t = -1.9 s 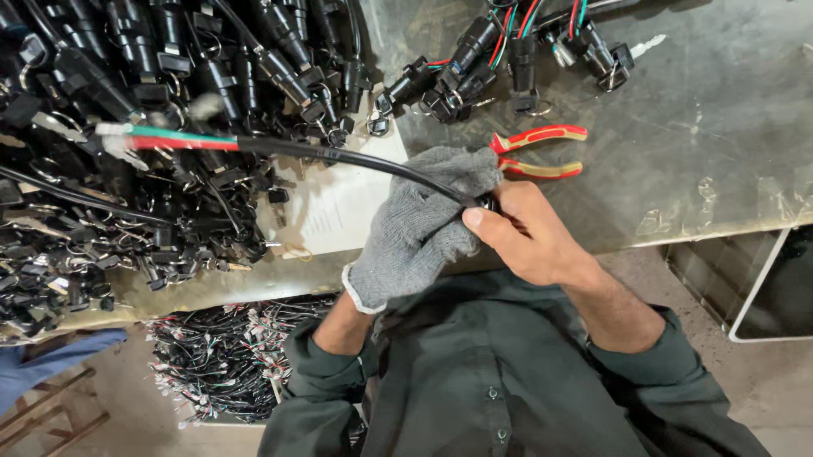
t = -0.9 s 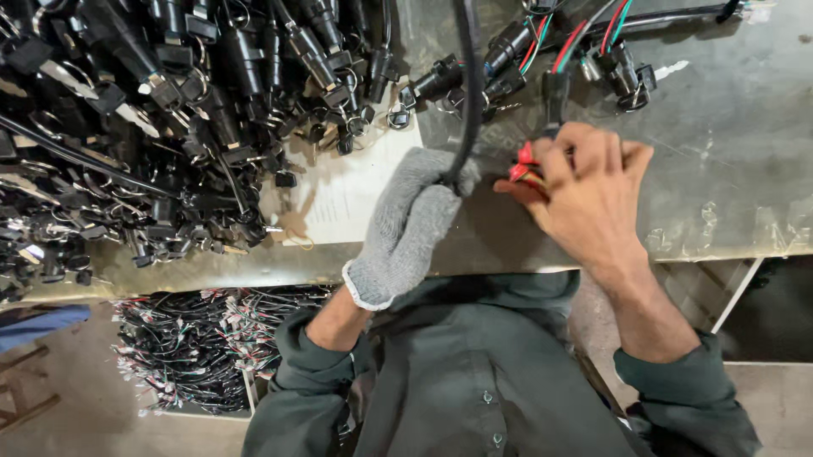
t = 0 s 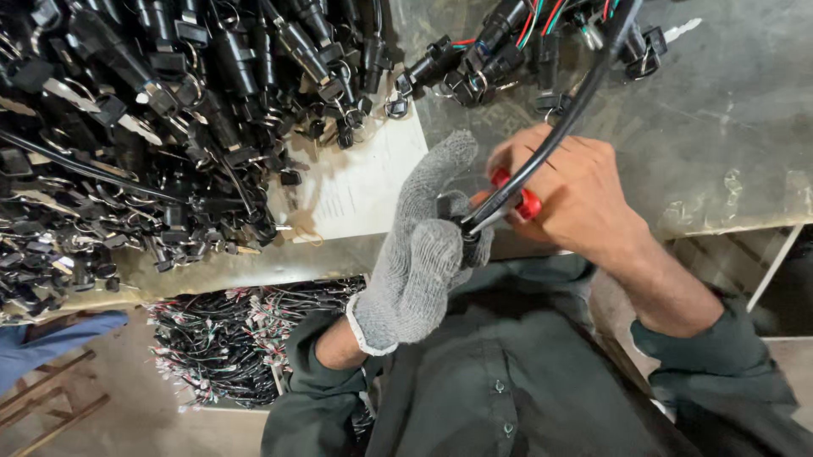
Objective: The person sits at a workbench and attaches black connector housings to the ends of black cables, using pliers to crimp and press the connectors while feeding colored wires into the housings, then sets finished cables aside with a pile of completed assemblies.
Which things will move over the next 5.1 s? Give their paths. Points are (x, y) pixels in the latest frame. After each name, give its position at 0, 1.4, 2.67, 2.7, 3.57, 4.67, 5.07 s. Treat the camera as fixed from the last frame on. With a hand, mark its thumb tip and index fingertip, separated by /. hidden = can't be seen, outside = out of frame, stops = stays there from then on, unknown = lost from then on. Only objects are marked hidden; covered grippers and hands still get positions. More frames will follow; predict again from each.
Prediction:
red and yellow pliers: (513, 197) (517, 218) (518, 150) stops
black key switch with cable: (489, 207) (505, 183) hidden hidden hidden hidden hidden
black key switch with cable: (628, 38) (628, 38) hidden hidden (622, 264) (569, 436) (485, 305)
left hand: (441, 246)/(449, 201) (473, 223)/(463, 168) (255, 62)/outside (255, 62)/outside (509, 277)/(516, 253) (547, 391)/(553, 375) (522, 318)/(526, 299)
right hand: (471, 197)/(507, 174) (490, 222)/(513, 194) (561, 56)/(621, 12) (579, 31)/outside (578, 317)/(526, 295) outside/(623, 443) outside

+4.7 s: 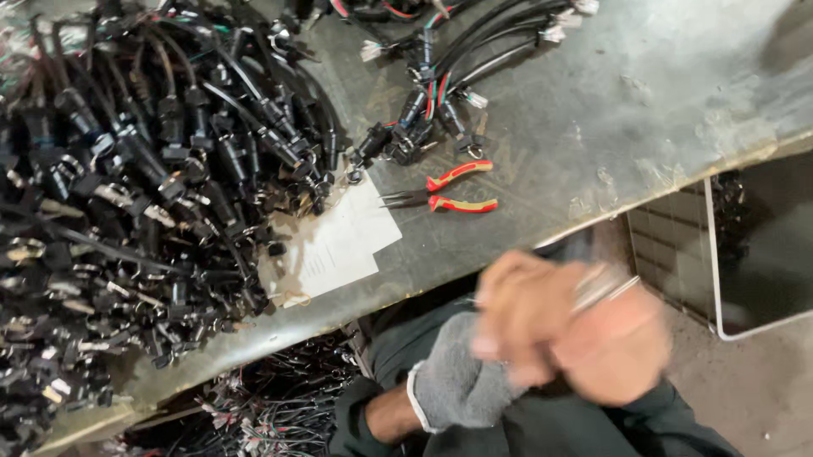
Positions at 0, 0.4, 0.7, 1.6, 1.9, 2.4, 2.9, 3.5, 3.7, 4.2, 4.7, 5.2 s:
red and yellow pliers: (445, 193) (445, 193) (445, 193) (445, 193) (445, 193) (445, 193) (445, 193) (440, 201) (485, 180) (459, 215) stops
black key switch with cable: (521, 362) (440, 294) (399, 260) (461, 244) (454, 217) (436, 218) (436, 221) (402, 195) (430, 210) (440, 225) (427, 220) (432, 207)
left hand: (516, 364)/(519, 353) (480, 312)/(483, 300) (424, 286)/(435, 264) (487, 256)/(439, 191) (480, 244)/(438, 191) (461, 246)/(456, 207) (452, 232)/(455, 220) (396, 225)/(408, 201) (413, 240)/(431, 225) (414, 276)/(411, 259) (450, 255)/(406, 199) (421, 248)/(399, 198)
right hand: (594, 318)/(547, 337) (735, 173)/(646, 240) (450, 271)/(435, 246) (520, 253)/(491, 219) (492, 241)/(479, 219) (452, 241)/(444, 239) (464, 263)/(444, 250) (443, 223)/(443, 187) (460, 206)/(463, 184) (445, 221)/(456, 198) (455, 241)/(456, 212) (461, 238)/(467, 217)

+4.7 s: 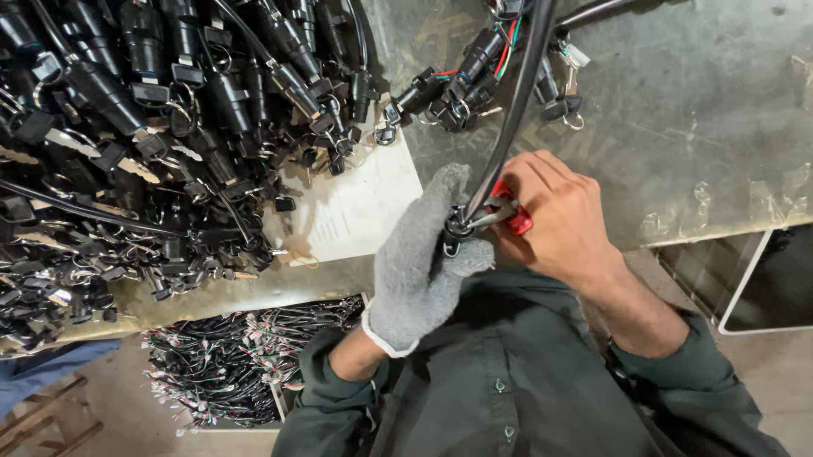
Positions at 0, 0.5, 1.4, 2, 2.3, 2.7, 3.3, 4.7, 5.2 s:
red and yellow pliers: (508, 209) (511, 213) (499, 205) (524, 147) stops
black key switch with cable: (473, 209) (480, 190) (492, 209) (276, 143) stops
black key switch with cable: (544, 79) (544, 79) (544, 79) (575, 31) (540, 129) (539, 153) (435, 234) (437, 214) (452, 195)
left hand: (490, 254)/(452, 178) (456, 230)/(443, 175) (476, 241)/(468, 164) (422, 163)/(356, 68) (474, 187)/(467, 145) (453, 219)/(467, 208) (387, 254)/(414, 228) (441, 225)/(431, 208) (476, 215)/(439, 151)
right hand: (495, 222)/(506, 192) (503, 220)/(517, 201) (478, 219)/(499, 189) (523, 45)/(572, 12) (505, 172)/(545, 141) (526, 155)/(488, 182) (421, 250)/(451, 234) (457, 229)/(474, 169) (491, 217)/(490, 179)

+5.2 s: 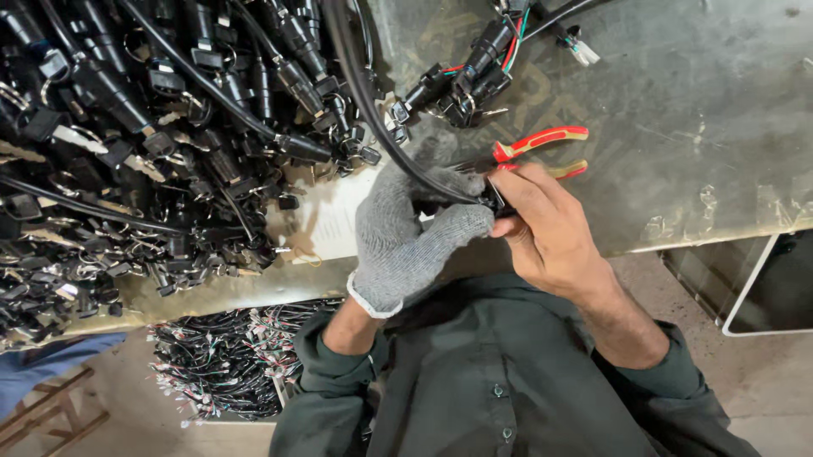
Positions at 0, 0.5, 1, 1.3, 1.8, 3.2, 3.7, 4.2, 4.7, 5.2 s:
red and yellow pliers: (521, 150) (521, 150) (521, 150) (521, 150) (521, 150) (518, 221) (521, 222) (519, 231) (507, 226) (536, 121)
black key switch with cable: (457, 196) (494, 180) (484, 189) (475, 251) (409, 135) (486, 221) (492, 212) (503, 227) (495, 228) hidden
left hand: (481, 216)/(445, 150) (470, 228)/(429, 156) (496, 242)/(501, 185) (484, 282)/(492, 264) (425, 179)/(431, 148) (491, 259)/(464, 181) (472, 248)/(465, 193) (483, 290)/(483, 195) (483, 271)/(480, 189) (177, 136)/(11, 59)
right hand: (495, 218)/(495, 179) (504, 205)/(493, 178) (498, 221)/(476, 203) (503, 270)/(469, 250) (464, 235)/(498, 149) (488, 214)/(507, 191) (514, 221)/(523, 198) (469, 222)/(504, 207) (484, 237)/(502, 209) (518, 115)/(531, 60)

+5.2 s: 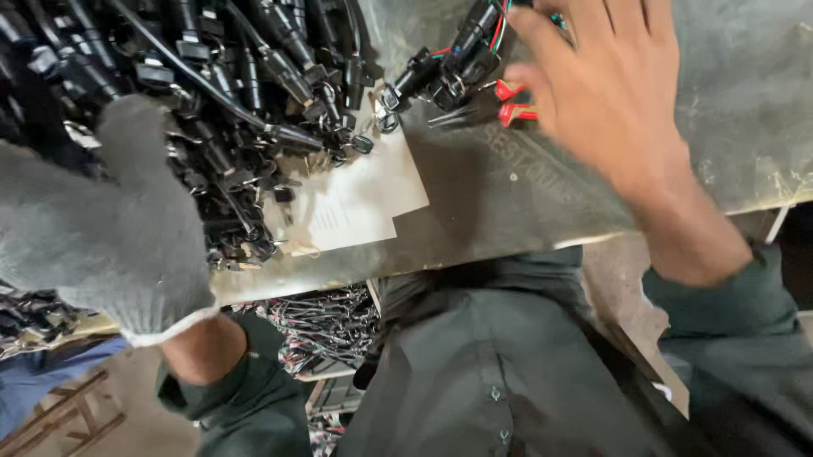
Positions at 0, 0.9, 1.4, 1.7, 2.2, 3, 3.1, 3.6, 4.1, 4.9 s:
black key switch with cable: (478, 28) (463, 212) (470, 290) (425, 218) (523, 293) (452, 174) (473, 192) (463, 203) (498, 173) (475, 164)
left hand: (168, 128)/(1, 54) (496, 238)/(469, 184) (409, 274)/(450, 206) (402, 224)/(414, 173) (562, 314)/(524, 253) (474, 183)/(462, 153) (482, 199)/(470, 164) (478, 221)/(456, 164) (493, 200)/(474, 140) (485, 203)/(501, 183)
right hand: (509, 97)/(518, 39) (514, 135)/(491, 90) (443, 300)/(414, 266) (435, 241)/(440, 207) outside/(771, 307) (495, 199)/(497, 156) (502, 209)/(504, 155) (515, 203)/(492, 175) (505, 198)/(492, 194) (497, 211)/(490, 172)

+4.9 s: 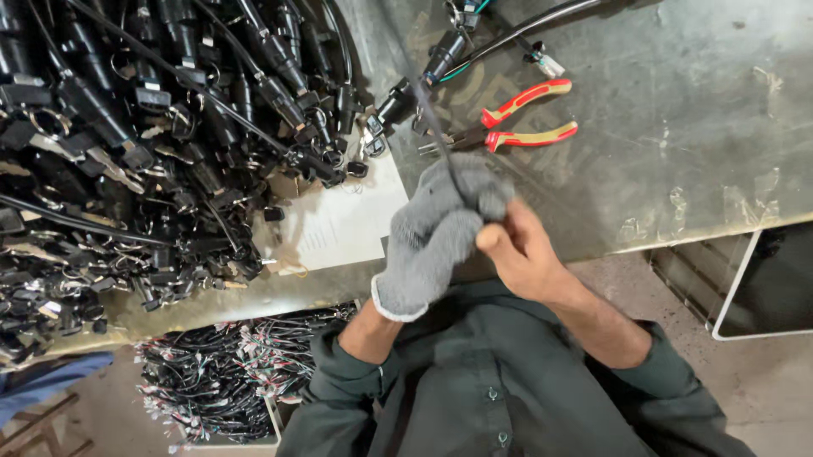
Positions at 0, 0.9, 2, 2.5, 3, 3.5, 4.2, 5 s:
red and yellow pliers: (506, 126) (500, 198) (502, 226) (498, 230) (487, 223) (527, 136) stops
black key switch with cable: (460, 188) (464, 221) (474, 209) (479, 241) (465, 230) hidden hidden hidden
black key switch with cable: (396, 104) (396, 104) (396, 104) (396, 104) (396, 104) (396, 104) (470, 232) (448, 223)
left hand: (469, 226)/(485, 207) (444, 258)/(444, 215) (451, 242)/(446, 194) (474, 285)/(470, 201) (451, 257)/(453, 181) unknown
right hand: (482, 233)/(476, 195) (490, 208)/(491, 186) (498, 236)/(509, 214) (470, 229)/(489, 205) (476, 236)/(482, 205) (487, 83)/(496, 43) (554, 138)/(569, 115) (453, 245)/(466, 225)

